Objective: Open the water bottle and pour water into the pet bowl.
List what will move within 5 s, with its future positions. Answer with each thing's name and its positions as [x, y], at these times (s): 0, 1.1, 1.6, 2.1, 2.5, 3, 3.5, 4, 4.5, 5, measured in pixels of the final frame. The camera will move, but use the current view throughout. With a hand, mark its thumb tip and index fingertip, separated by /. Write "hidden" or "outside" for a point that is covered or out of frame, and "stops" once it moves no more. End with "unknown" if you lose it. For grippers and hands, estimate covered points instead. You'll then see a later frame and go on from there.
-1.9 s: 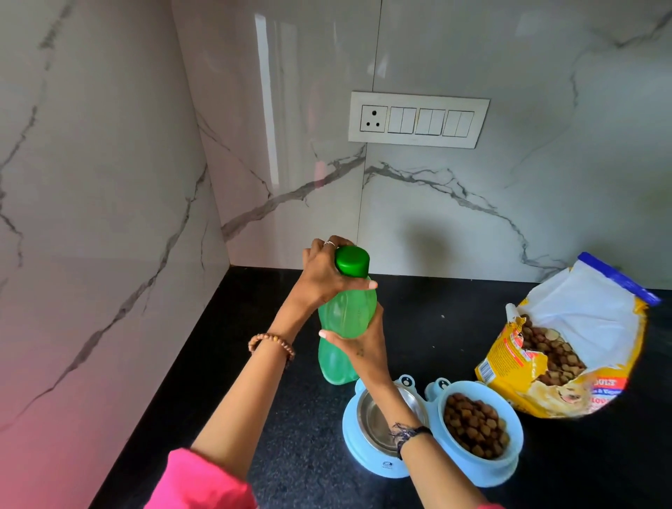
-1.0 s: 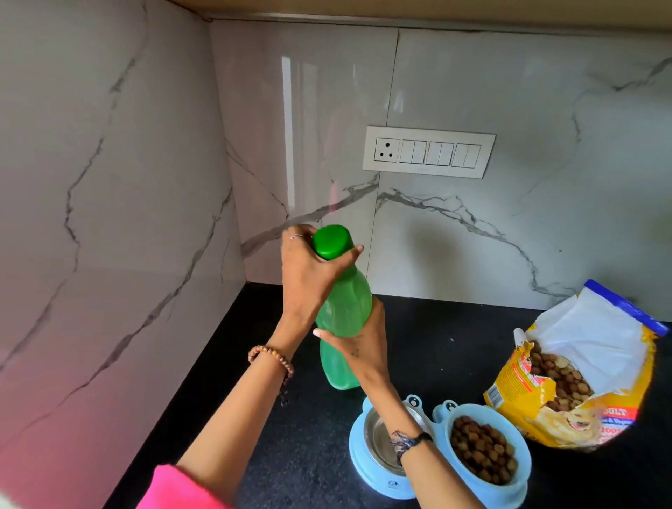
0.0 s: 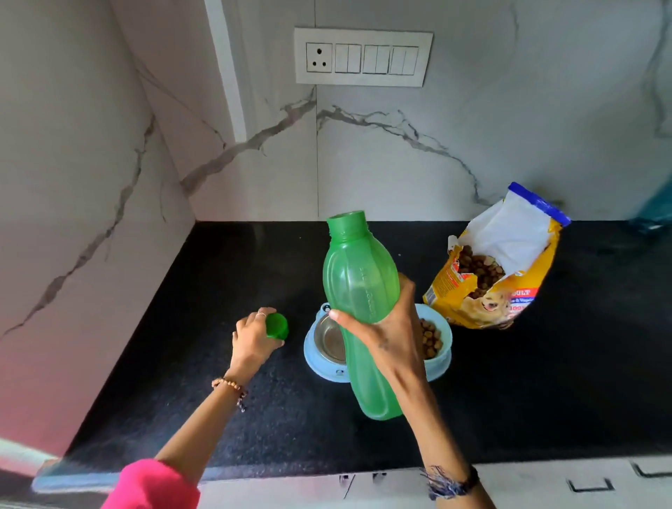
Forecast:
green plastic water bottle: [368, 315] [410, 419] [405, 428] [406, 428] [407, 431] [409, 431] [411, 433] [409, 428] [394, 390] [358, 245]
left hand: [282, 342]/[271, 310] [338, 368]/[310, 322] [335, 365]/[310, 321] [335, 366]/[311, 321] [336, 367]/[313, 320] [335, 367]/[312, 320] [333, 367]/[311, 321] [330, 367]/[309, 320] [283, 347]/[266, 314] [292, 341]/[271, 304]
right hand: [329, 314]/[382, 273] [367, 413]/[408, 359] [361, 420]/[406, 365] [363, 421]/[407, 365] [363, 421]/[408, 367] [364, 421]/[409, 366] [365, 421]/[411, 366] [365, 419]/[412, 362] [362, 389]/[412, 329] [330, 247]/[383, 209]

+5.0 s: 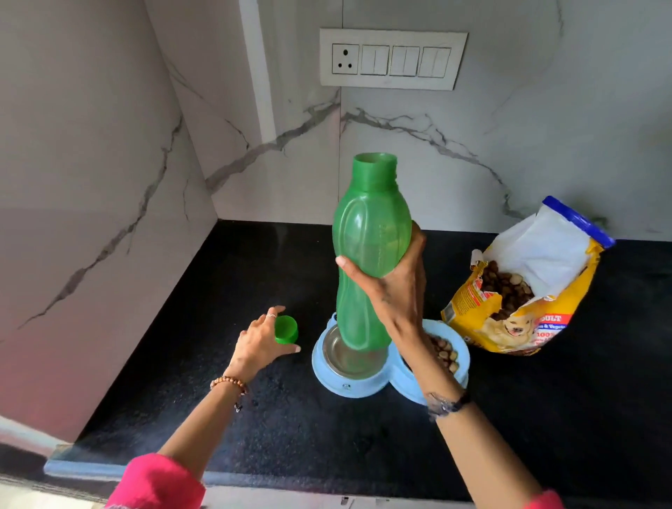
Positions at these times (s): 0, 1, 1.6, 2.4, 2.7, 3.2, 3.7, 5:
green plastic water bottle: [370, 257] [344, 243] [347, 243] [347, 251] [348, 252] [348, 251] [348, 249] [368, 251]
green bottle cap: [285, 330] [284, 289] [352, 182] [352, 201] [356, 199] [352, 199] [353, 198] [352, 204]
left hand: [300, 348]/[282, 308] [298, 303]/[282, 278] [363, 199]/[354, 165] [330, 192]/[329, 169] [386, 216]/[359, 166] [340, 195]/[327, 175] [370, 220]/[375, 178] [442, 318]/[450, 306]
right hand: [339, 259]/[400, 220] [322, 254]/[370, 224] [322, 261]/[370, 229] [322, 263]/[370, 229] [323, 261]/[371, 228] [323, 263]/[370, 229] [324, 263]/[368, 228] [456, 331]/[451, 323]

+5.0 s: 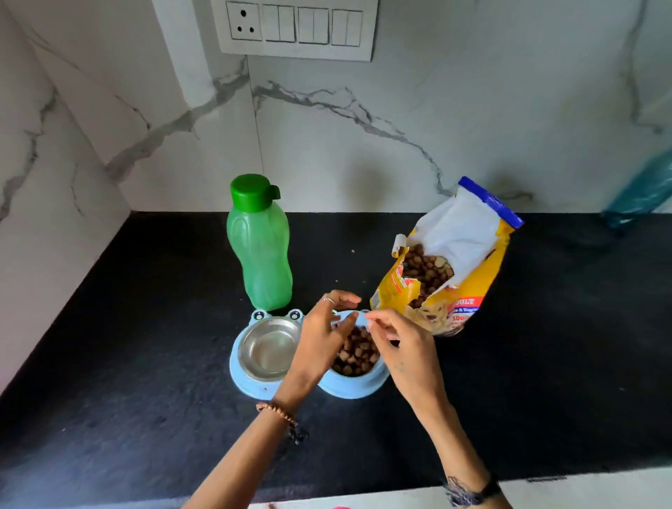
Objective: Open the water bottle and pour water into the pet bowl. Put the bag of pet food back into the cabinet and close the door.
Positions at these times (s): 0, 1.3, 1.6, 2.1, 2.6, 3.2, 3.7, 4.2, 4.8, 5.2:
yellow Pedigree dog food bag: [446, 262] [452, 257] [459, 214] outside hidden hidden outside outside outside hidden
left hand: [356, 313]/[362, 301] [406, 310]/[394, 272] [410, 280]/[386, 237] [398, 165]/[334, 75] unknown
right hand: [369, 325]/[365, 318] [421, 327]/[455, 290] [422, 291]/[459, 247] [427, 176]/[480, 61] outside unknown

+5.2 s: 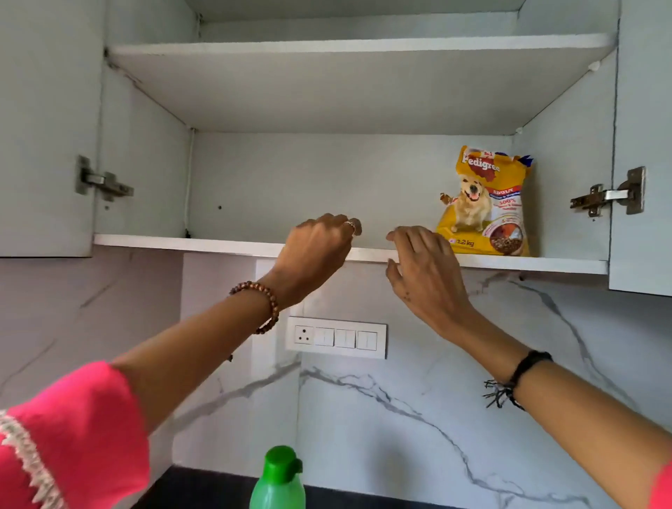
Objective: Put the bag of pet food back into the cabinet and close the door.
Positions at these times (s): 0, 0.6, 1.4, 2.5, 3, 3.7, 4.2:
cabinet door with WS 19 label: [47, 126] [47, 126] outside [169, 71] [195, 99] [198, 90] [198, 90]
left hand: [343, 232]/[355, 228] outside outside [299, 204]/[290, 129] [282, 253]/[306, 197] [292, 237]/[315, 230] [432, 275]/[472, 268]
right hand: [395, 261]/[394, 240] outside outside [289, 271]/[289, 257] [331, 284]/[320, 260] [367, 306]/[351, 270] [540, 369]/[550, 311]

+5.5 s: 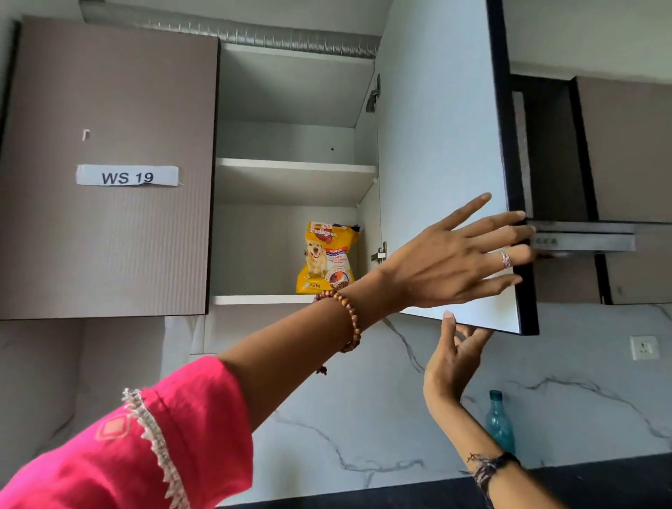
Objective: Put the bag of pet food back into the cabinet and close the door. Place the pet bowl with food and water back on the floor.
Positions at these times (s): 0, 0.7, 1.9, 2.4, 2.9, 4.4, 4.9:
cabinet door with printed task sheet: [452, 163] [337, 178] [296, 207] [294, 225] [294, 251] hidden hidden
left hand: [506, 268]/[509, 246] [290, 277]/[305, 254] [206, 296]/[212, 275] [210, 300]/[216, 277] [213, 352]/[223, 326] outside outside
right hand: [455, 313]/[472, 305] [331, 326]/[342, 307] [278, 339]/[271, 310] [278, 334]/[269, 308] [262, 359]/[260, 340] outside outside

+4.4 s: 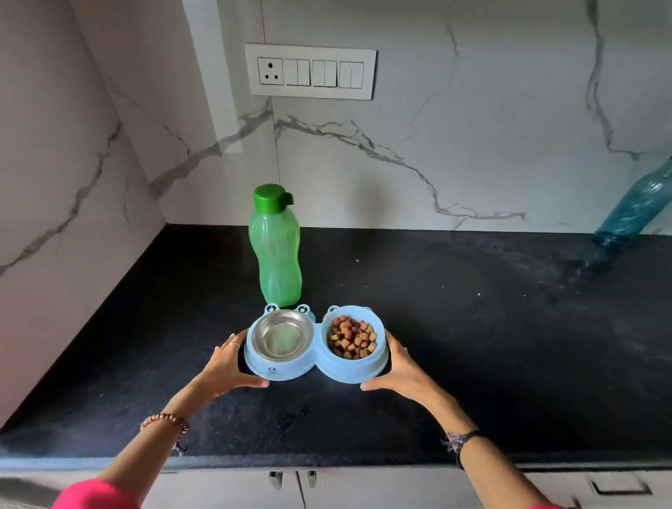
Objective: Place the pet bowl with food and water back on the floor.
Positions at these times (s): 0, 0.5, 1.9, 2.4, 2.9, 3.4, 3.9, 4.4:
light blue double pet bowl: [317, 342] [314, 338] [151, 499] outside outside outside outside outside
left hand: [273, 385]/[257, 331] [279, 372]/[268, 319] outside outside outside outside outside outside
right hand: [363, 389]/[374, 327] [348, 380]/[371, 319] [233, 508]/[201, 406] outside outside outside outside outside

